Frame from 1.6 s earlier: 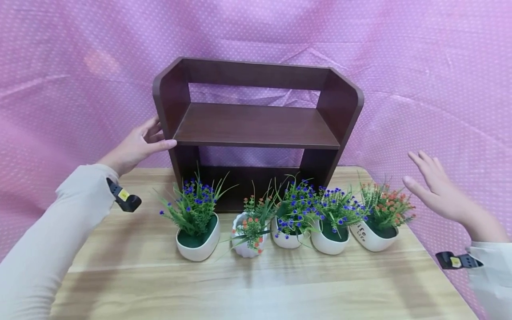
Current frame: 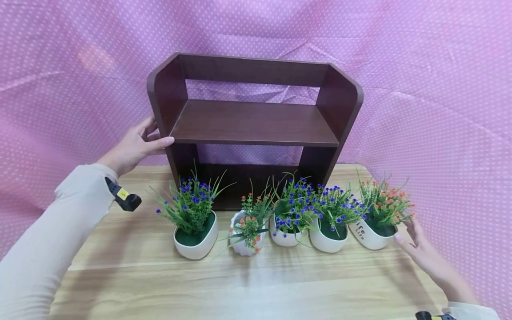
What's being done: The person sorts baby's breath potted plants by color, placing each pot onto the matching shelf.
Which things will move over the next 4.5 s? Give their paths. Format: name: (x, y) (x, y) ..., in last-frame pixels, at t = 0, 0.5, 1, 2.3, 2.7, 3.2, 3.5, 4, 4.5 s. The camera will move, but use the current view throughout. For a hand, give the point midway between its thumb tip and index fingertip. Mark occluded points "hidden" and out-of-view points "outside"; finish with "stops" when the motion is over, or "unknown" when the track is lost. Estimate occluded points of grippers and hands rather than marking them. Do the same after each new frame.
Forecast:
orange flowers in smooth white 'Life' pot: (379, 220) (379, 220) (379, 219) (380, 220) (384, 218) (392, 212) (398, 205) (403, 192) (411, 174)
right hand: (401, 224) (387, 229) (379, 228) (373, 227) (378, 225) (384, 220) (391, 213) (396, 201) (402, 190)

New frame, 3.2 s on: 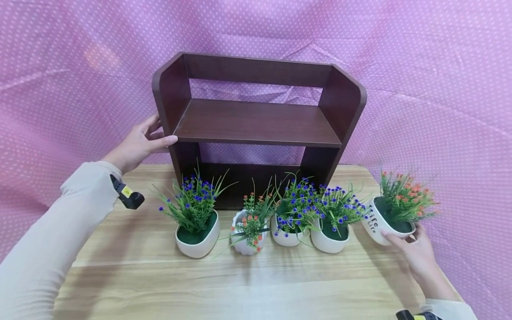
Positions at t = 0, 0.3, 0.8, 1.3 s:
orange flowers in smooth white 'Life' pot: (395, 214) (401, 207) (406, 193) (415, 175)
right hand: (387, 223) (394, 215) (399, 203) (406, 191)

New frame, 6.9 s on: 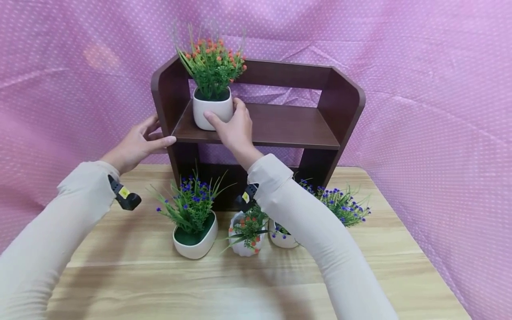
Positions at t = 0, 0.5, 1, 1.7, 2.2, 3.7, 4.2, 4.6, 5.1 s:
orange flowers in ribbed white pot: (248, 230) (248, 230) (248, 230) (248, 230) (248, 230) (242, 229) (238, 229) stops
right hand: (218, 105) (229, 113) (253, 158) (285, 231) (269, 260) (249, 243) (241, 236) stops

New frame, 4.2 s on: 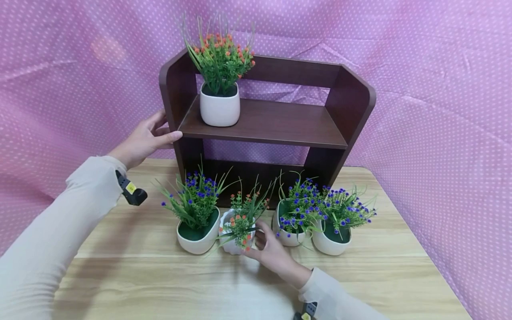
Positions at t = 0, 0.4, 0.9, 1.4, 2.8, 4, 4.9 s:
orange flowers in ribbed white pot: (241, 227) (240, 226) (240, 227) (241, 232) (238, 217) (294, 135) (314, 84)
right hand: (244, 235) (240, 230) (242, 232) (243, 235) (235, 225) (282, 149) (305, 95)

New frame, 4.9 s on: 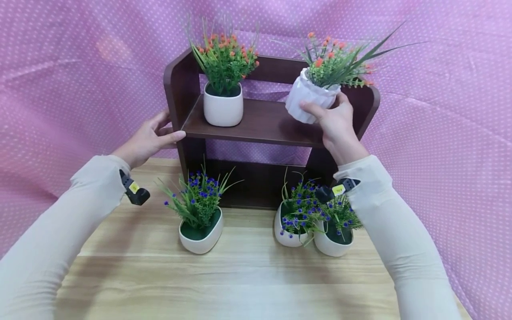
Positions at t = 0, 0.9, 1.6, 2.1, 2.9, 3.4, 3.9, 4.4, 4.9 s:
orange flowers in ribbed white pot: (318, 85) (310, 93) stops
right hand: (308, 96) (304, 104) (301, 105) (302, 105) (304, 105) (303, 118) (303, 142) (322, 165) (346, 178)

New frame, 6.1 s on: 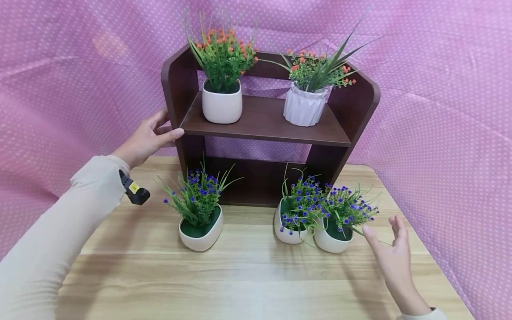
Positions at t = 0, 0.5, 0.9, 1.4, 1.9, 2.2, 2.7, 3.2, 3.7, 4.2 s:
purple flowers in white pot: (338, 220) (338, 220) (338, 220) (338, 220) (336, 219) (333, 218) (317, 217) (303, 218) (306, 212) (311, 194)
drooping purple flowers in white pot: (298, 212) (298, 212) (298, 212) (298, 212) (298, 212) (298, 212) (280, 213) (264, 217) stops
right hand: (382, 221) (370, 232) (345, 231) (332, 226) (333, 227) (329, 225) (311, 225) (296, 225) (302, 221) (308, 204)

